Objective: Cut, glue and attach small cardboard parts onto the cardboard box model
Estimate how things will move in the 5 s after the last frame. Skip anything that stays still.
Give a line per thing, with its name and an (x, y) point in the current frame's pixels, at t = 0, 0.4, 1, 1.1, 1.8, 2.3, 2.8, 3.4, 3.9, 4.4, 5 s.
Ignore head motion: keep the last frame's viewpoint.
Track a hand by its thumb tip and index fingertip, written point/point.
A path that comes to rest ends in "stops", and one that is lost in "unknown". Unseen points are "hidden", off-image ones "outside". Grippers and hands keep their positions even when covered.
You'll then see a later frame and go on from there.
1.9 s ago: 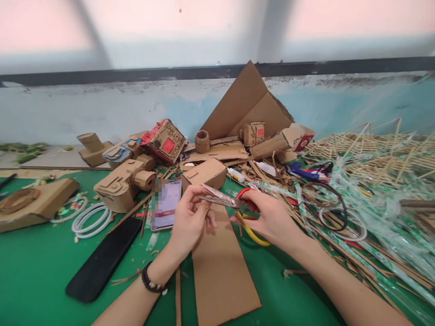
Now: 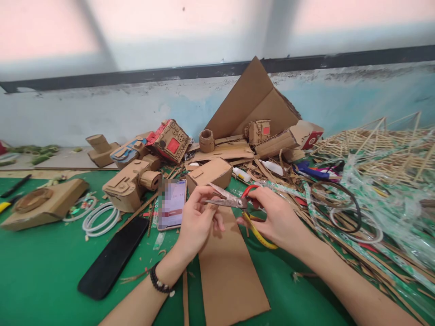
scissors with red and yellow handles: (241, 203) (242, 204) (242, 203) (243, 203) (245, 198) (242, 203) (242, 204) (244, 204) (255, 194) (242, 203) (241, 203)
small cardboard strip: (212, 200) (213, 201) (213, 199) (213, 199) (221, 195) (212, 200) (213, 200) (213, 201) (222, 196) (213, 200) (212, 200)
right hand: (238, 216)/(245, 203) (237, 217)/(244, 203) (242, 212)/(247, 207) (242, 212)/(248, 208) (242, 211)/(249, 199) (237, 218)/(245, 203) (241, 214)/(247, 208) (249, 209)/(251, 205) (251, 201)/(262, 204) (241, 215)/(245, 202) (241, 213)/(245, 201)

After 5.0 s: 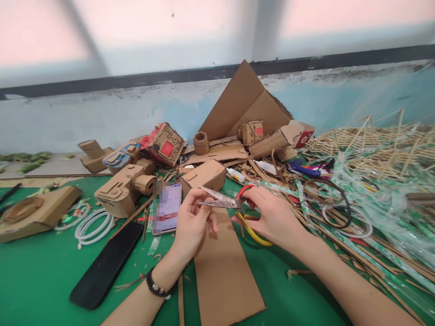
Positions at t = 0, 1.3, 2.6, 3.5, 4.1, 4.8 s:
scissors with red and yellow handles: (235, 204) (234, 204) (237, 204) (256, 187) (248, 191) (258, 181)
small cardboard strip: (205, 203) (204, 202) (206, 200) (210, 194) (218, 203) (225, 206)
left hand: (214, 198)/(207, 201) (213, 199)/(207, 200) (216, 200)/(208, 205) (214, 195)/(210, 190) (226, 203)/(220, 214) (231, 207)/(233, 207)
right hand: (235, 214)/(239, 202) (233, 217)/(238, 205) (244, 210)/(245, 208) (247, 194)/(259, 197) (235, 205)/(240, 202) (240, 195)/(246, 195)

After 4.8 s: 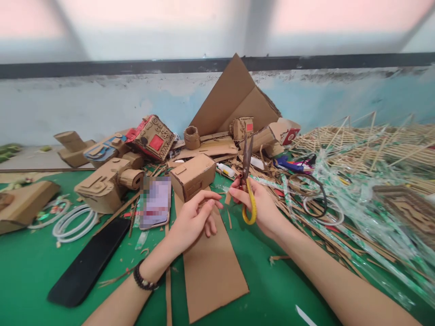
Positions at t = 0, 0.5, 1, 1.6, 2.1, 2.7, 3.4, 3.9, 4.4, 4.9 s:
scissors with red and yellow handles: (245, 175) (230, 185) (219, 197) (218, 198) (219, 199) (220, 198) (220, 198) (220, 198) (223, 198) (233, 186)
small cardboard strip: (213, 199) (212, 195) (194, 191) (194, 193) (194, 194) (196, 193) (195, 193) (196, 193) (198, 190) (196, 188)
left hand: (218, 200)/(221, 200) (215, 197)/(209, 203) (201, 193)/(193, 190) (203, 193)/(194, 192) (204, 193)/(196, 193) (205, 193)/(198, 195) (203, 191)/(197, 194) (205, 191)/(200, 194) (206, 191)/(202, 196) (199, 188)/(194, 192)
right hand: (227, 188)/(234, 188) (218, 200)/(224, 195) (216, 211)/(221, 200) (215, 214)/(220, 203) (216, 212)/(220, 201) (216, 210)/(223, 205) (217, 211)/(222, 202) (216, 211)/(224, 205) (220, 208)/(228, 206) (223, 197)/(233, 195)

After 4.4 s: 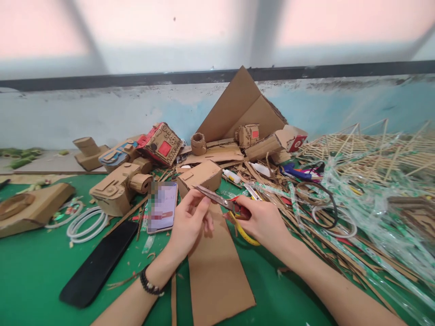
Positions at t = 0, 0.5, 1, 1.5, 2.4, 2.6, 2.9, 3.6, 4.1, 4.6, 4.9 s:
scissors with red and yellow handles: (229, 205) (240, 193) (229, 201) (229, 204) (243, 189) (243, 189) (249, 189) (248, 183) (261, 177) (277, 172) (269, 179)
small cardboard strip: (206, 197) (204, 194) (202, 195) (201, 197) (207, 191) (207, 174) (207, 151) (219, 175) (237, 188) (246, 188) (241, 187)
left hand: (213, 197)/(209, 202) (206, 194)/(201, 198) (206, 196)/(205, 197) (208, 196)/(206, 197) (211, 193)/(209, 189) (213, 175)/(208, 176) (214, 150)/(207, 155) (223, 174)/(217, 178) (235, 183)/(231, 185) (251, 195)/(242, 189) (244, 189)/(238, 187)
right hand: (226, 215)/(234, 213) (229, 204)/(240, 202) (227, 214)/(231, 205) (224, 216)/(230, 210) (235, 197)/(246, 199) (233, 197)/(243, 194) (237, 195)/(243, 194) (237, 196)/(239, 196) (241, 191)/(242, 189) (251, 183)/(255, 183) (246, 188)/(252, 187)

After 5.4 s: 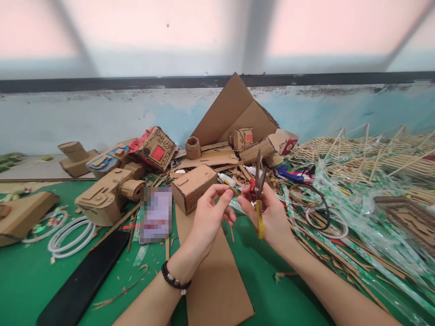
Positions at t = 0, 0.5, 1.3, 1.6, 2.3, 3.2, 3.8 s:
scissors with red and yellow handles: (258, 190) (238, 196) (240, 195) (239, 196) (239, 195) (239, 197) (250, 191)
small cardboard strip: (235, 191) (213, 185) (216, 186) (215, 186) (215, 183) stops
left hand: (236, 190)/(232, 194) (217, 180)/(210, 180) (223, 184)/(217, 183) (222, 184)/(216, 182) (221, 183)/(215, 183) (217, 180)/(214, 186) (218, 181)/(217, 177)
right hand: (238, 199)/(245, 195) (230, 207)/(238, 200) (232, 205)/(239, 199) (232, 205)/(239, 201) (233, 203)/(241, 202) (233, 204)/(240, 204) (238, 195)/(251, 201)

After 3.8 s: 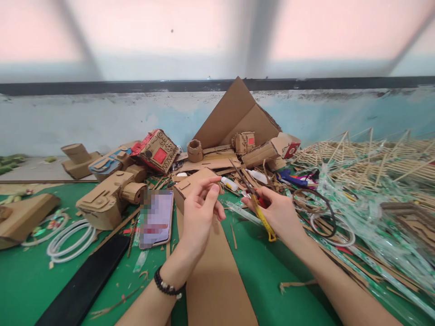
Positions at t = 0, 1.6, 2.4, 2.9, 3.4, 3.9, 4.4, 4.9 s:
scissors with red and yellow handles: (254, 196) (238, 233) stops
small cardboard strip: (218, 184) (199, 176) hidden hidden hidden hidden hidden hidden
white glue bottle with yellow label: (230, 184) (230, 184) (230, 184) (229, 180) (249, 166) (300, 177) (266, 184) (253, 195)
left hand: (221, 185)/(220, 181) (198, 178)/(200, 176) unknown
right hand: (241, 199)/(254, 206) (255, 192)/(248, 192) (248, 189)/(247, 179) (230, 183)/(233, 182) (249, 161)/(251, 163) (316, 150)/(296, 169) (272, 168)/(271, 180) (259, 179)/(257, 190)

